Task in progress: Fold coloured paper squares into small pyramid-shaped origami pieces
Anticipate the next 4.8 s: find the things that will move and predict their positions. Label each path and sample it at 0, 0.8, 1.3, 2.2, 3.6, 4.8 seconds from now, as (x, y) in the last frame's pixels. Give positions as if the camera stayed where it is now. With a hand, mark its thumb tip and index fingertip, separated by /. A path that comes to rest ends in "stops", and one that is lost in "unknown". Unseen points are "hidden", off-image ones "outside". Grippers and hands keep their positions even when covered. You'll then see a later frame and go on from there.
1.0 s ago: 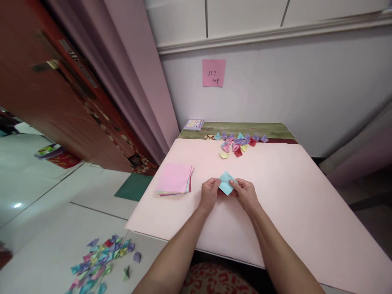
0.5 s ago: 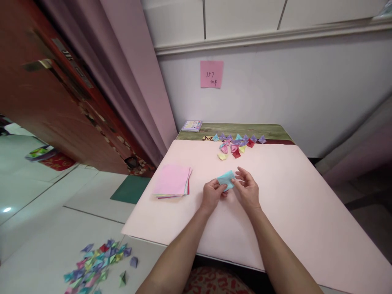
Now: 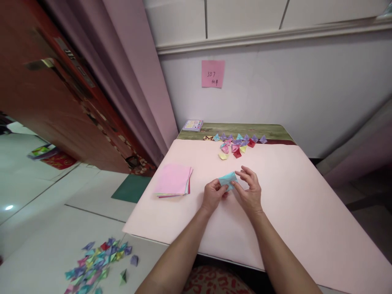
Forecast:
left hand: (230, 186)/(228, 185) (228, 185)/(226, 183) (226, 183)/(225, 183) (222, 181)/(223, 188) (227, 185)/(224, 184) (230, 187)/(227, 189)
right hand: (234, 181)/(236, 173) (241, 179)/(233, 179) (232, 183)/(231, 182) (228, 186)/(230, 178) (230, 184)/(229, 183) (229, 185)/(229, 184)

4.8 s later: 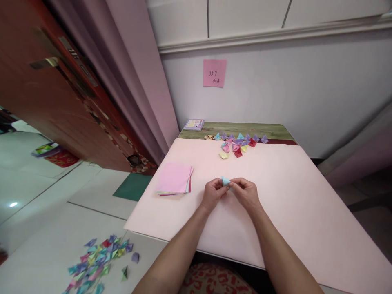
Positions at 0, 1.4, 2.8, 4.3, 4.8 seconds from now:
right hand: (230, 184)/(230, 183) (231, 183)/(230, 185) (231, 182)/(233, 172) (230, 184)/(234, 183) (231, 184)/(234, 182)

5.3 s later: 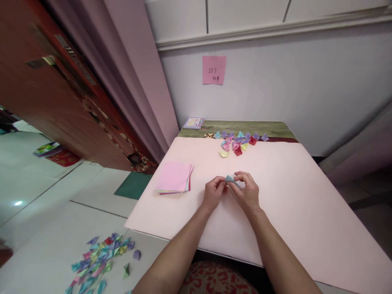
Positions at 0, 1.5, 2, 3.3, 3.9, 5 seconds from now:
left hand: (228, 182)/(229, 183) (224, 181)/(228, 176) (224, 181)/(224, 172) (231, 184)/(229, 186) (228, 183)/(226, 183) (225, 181)/(225, 179)
right hand: (230, 181)/(235, 181) (229, 184)/(227, 182) (229, 185)/(226, 182) (232, 180)/(233, 182) stops

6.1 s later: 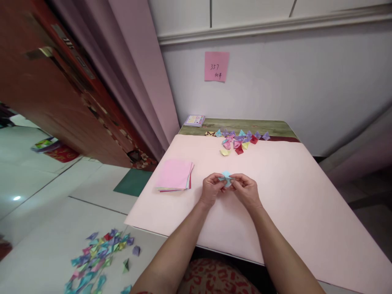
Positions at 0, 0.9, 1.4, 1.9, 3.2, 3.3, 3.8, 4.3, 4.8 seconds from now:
light blue origami paper: (226, 178) (225, 177) (227, 176) (226, 179) (228, 177) (227, 178) (227, 179) (231, 185) (229, 180)
left hand: (228, 182)/(224, 178) (223, 180)/(226, 181) (229, 181)/(222, 174) (228, 179)/(225, 182) (227, 179)/(228, 181) (227, 179)/(227, 181) (230, 181)/(225, 177) (229, 181)/(227, 185) (223, 176)/(220, 177)

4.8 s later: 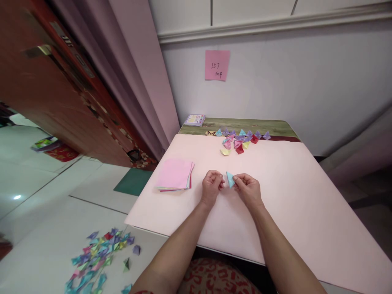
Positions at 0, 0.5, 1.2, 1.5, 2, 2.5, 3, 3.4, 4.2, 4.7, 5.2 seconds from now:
left hand: (223, 175)/(221, 177) (228, 179)/(225, 179) (226, 177)/(227, 183) (227, 178)/(227, 184) (229, 179)/(224, 174) (233, 180)/(229, 183) (232, 181)/(232, 184) (231, 181)/(231, 183) (230, 180)/(228, 184) stops
right hand: (233, 177)/(234, 180) (233, 177)/(233, 178) (234, 177)/(229, 174) (233, 179)/(233, 181) (230, 181)/(232, 180) (233, 177)/(233, 175) (232, 179)/(232, 176) (234, 180)/(232, 180) (232, 182)/(231, 174) (230, 182)/(229, 180) (230, 182)/(229, 185)

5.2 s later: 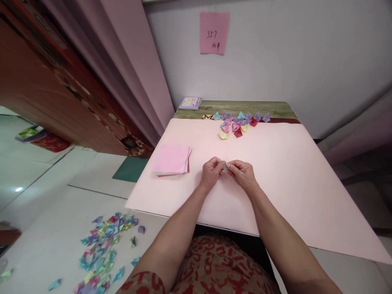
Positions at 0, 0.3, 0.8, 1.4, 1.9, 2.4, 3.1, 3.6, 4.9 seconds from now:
light blue origami paper: (225, 167) (226, 167) (222, 184) (221, 183) (227, 168) stops
left hand: (226, 162)/(223, 167) (226, 162)/(223, 167) (214, 157)/(215, 156) (219, 161)/(221, 160) (224, 166)/(226, 166) (221, 168)/(225, 168) (223, 168)/(225, 167) (224, 169)/(227, 167) (220, 165)/(223, 162)
right hand: (227, 165)/(226, 168) (227, 164)/(227, 169) (229, 162)/(228, 163) (223, 186)/(225, 180) (232, 166)/(231, 167) (236, 170)/(230, 168) (231, 168)/(230, 169) stops

